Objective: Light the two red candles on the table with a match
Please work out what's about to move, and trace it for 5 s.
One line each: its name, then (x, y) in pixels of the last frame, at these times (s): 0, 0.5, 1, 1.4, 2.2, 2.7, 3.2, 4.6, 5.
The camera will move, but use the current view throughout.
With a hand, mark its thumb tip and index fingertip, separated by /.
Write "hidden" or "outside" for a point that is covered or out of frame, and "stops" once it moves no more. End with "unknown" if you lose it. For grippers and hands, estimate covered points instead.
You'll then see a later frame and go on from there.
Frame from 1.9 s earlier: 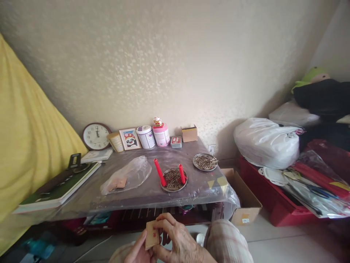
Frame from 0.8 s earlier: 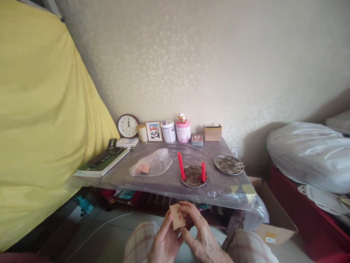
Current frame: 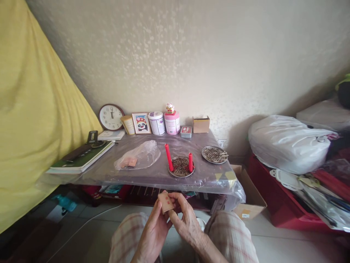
brown matchbox: (166, 202) (167, 214) (169, 218) (169, 219) (166, 219) (165, 222) (164, 223) (165, 223) (166, 220)
left hand: (159, 200)/(167, 192) (165, 208)/(171, 208) (165, 213)/(172, 209) (165, 213)/(173, 210) (163, 212)/(170, 212) (162, 214)/(170, 216) (162, 215)/(170, 220) (161, 215)/(169, 215) (161, 215)/(170, 204)
right hand: (170, 211)/(167, 197) (173, 200)/(176, 205) (174, 204)/(175, 204) (174, 204)/(176, 204) (174, 205)/(169, 209) (173, 209)/(171, 213) (173, 210)/(170, 214) (175, 205)/(174, 205) (175, 200)/(178, 204)

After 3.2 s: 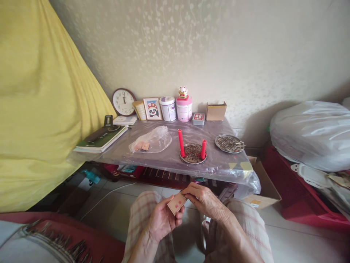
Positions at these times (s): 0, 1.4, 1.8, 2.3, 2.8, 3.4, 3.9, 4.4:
brown matchbox: (177, 203) (177, 203) (178, 201) (177, 196) (173, 186) (172, 189) (178, 185) (178, 190)
wooden matchstick: hidden hidden (187, 190) (191, 180) hidden hidden hidden hidden
left hand: (174, 196)/(182, 202) (174, 196)/(181, 197) (174, 196)/(182, 187) (173, 191)/(178, 180) (168, 184)/(172, 174) (166, 185)/(171, 177) (165, 183)/(171, 178) (175, 198)/(176, 183)
right hand: (185, 193)/(182, 196) (187, 189)/(186, 189) (188, 185)/(190, 188) (191, 181)/(193, 178) (177, 203)/(179, 173) (175, 203)/(178, 177) (182, 193)/(184, 175) (182, 199)/(184, 179)

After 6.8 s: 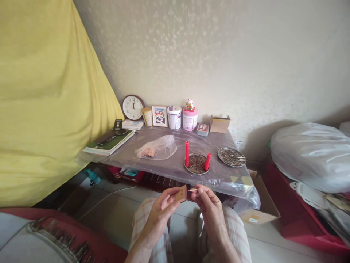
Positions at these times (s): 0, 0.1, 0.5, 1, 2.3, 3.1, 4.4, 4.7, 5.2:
brown matchbox: (181, 194) (181, 195) (181, 195) (181, 194) (181, 193) (179, 188) (165, 190) stops
wooden matchstick: (193, 190) (193, 190) (194, 190) (193, 189) (189, 192) (188, 190) (198, 170) stops
left hand: (179, 200)/(181, 190) (179, 200)/(181, 190) (179, 199)/(181, 190) (179, 199)/(181, 190) (178, 196)/(181, 189) (176, 188)/(178, 185) (158, 190)/(162, 187) (157, 191)/(162, 187) (157, 193)/(161, 189)
right hand: (200, 189)/(197, 187) (200, 188)/(197, 187) (201, 189)/(198, 186) (200, 190)/(197, 186) (193, 197)/(190, 193) (193, 192)/(188, 190) (202, 174)/(203, 174) stops

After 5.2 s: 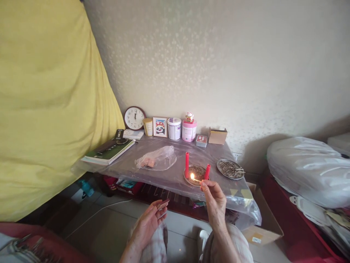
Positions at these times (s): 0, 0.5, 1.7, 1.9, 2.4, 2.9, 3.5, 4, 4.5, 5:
wooden matchstick: (197, 180) (197, 180) (197, 172) (197, 172) (197, 166) (197, 156) (194, 155) (192, 155) stops
right hand: (202, 183)/(203, 184) (202, 183)/(203, 184) (203, 176)/(203, 179) (202, 177)/(203, 177) (201, 169)/(201, 172) (202, 160)/(201, 163) (198, 158)/(197, 161) (195, 157)/(195, 159) stops

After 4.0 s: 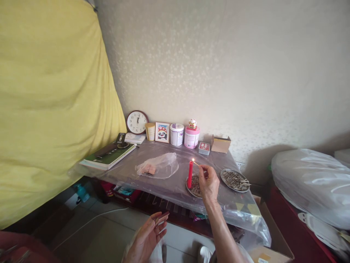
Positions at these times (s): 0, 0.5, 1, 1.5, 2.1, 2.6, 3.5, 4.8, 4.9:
wooden matchstick: (197, 164) (196, 164) (196, 163) (199, 162) (222, 170) (223, 178) (220, 178) stops
right hand: (201, 167)/(199, 169) (200, 167)/(198, 168) (201, 166)/(198, 168) (204, 166)/(202, 167) (229, 173)/(227, 177) (229, 181)/(226, 185) (225, 180)/(223, 185) stops

